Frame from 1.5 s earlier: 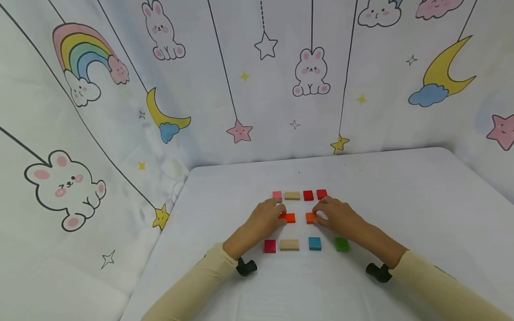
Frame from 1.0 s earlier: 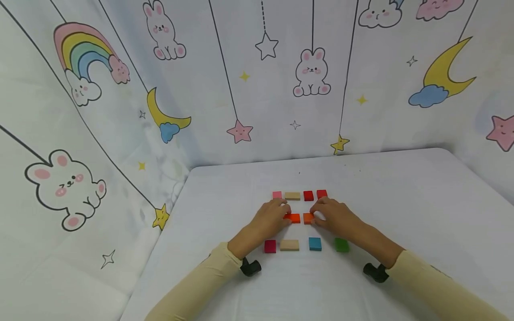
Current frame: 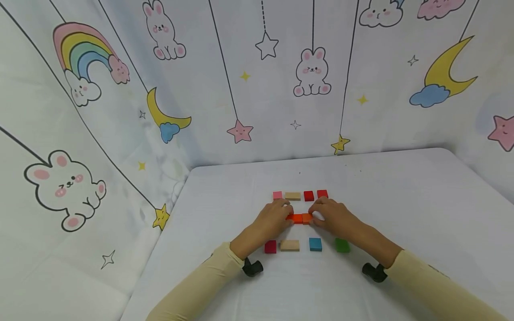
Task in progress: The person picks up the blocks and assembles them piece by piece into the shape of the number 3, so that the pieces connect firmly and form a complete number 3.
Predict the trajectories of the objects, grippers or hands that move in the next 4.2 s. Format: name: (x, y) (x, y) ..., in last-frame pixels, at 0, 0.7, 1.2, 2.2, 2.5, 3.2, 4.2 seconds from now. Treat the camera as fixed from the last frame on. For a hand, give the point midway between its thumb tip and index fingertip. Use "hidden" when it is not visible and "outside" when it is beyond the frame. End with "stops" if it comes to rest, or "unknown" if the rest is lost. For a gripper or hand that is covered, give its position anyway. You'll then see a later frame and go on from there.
red square block: (323, 193) (323, 195) (323, 195) (321, 202) (318, 206) (312, 209) (310, 209)
right hand: (312, 220) (328, 194) (330, 194) (328, 204) (325, 207) (318, 211) (317, 210)

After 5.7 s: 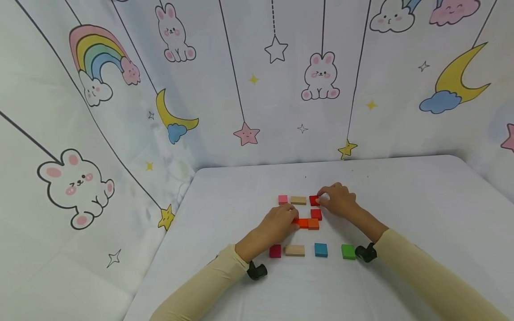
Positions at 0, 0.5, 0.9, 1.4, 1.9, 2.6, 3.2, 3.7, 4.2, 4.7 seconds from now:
right hand: (321, 201) (322, 202) (323, 202) (321, 204) (322, 204) (313, 198) (300, 199) (301, 201) stops

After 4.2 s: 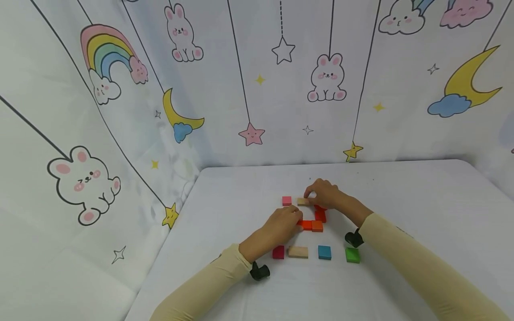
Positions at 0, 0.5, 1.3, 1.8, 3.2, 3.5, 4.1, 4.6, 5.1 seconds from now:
right hand: (308, 202) (309, 203) (300, 199) (293, 200) (296, 203) (297, 203) stops

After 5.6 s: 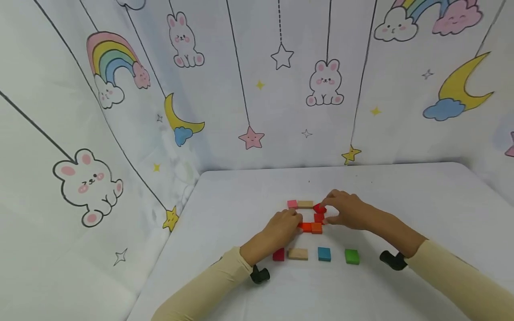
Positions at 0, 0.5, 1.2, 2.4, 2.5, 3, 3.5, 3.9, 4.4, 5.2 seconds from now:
green square block: (352, 257) (352, 257) (350, 252) (324, 239) stops
right hand: (323, 219) (357, 254) (356, 256) (330, 242) (330, 243) (329, 241) (328, 241) (327, 257) (330, 262) (330, 262)

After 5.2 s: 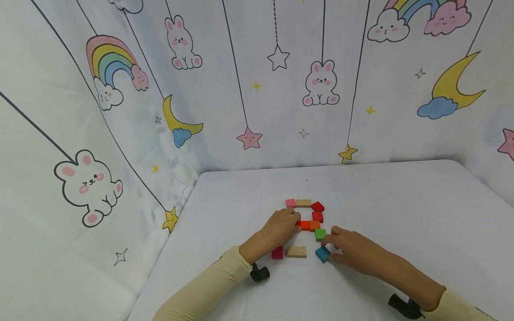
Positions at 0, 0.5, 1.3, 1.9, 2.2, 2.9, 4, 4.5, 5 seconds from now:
right hand: (328, 258) (330, 258) (329, 255) (322, 250) (309, 252) (310, 258) (315, 258) (317, 257) (319, 250)

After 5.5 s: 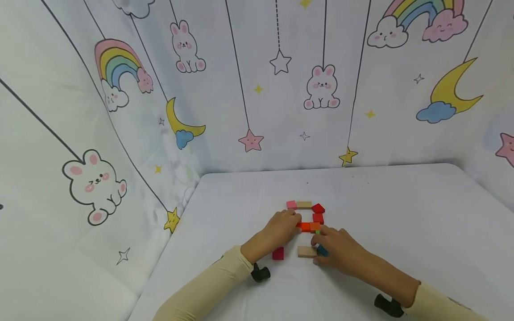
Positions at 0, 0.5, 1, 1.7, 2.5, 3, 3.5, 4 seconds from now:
crimson square block: (278, 253) (278, 253) (278, 253) (278, 253) (287, 250) stops
right hand: (316, 259) (304, 251) (286, 260) (286, 260) (294, 257) stops

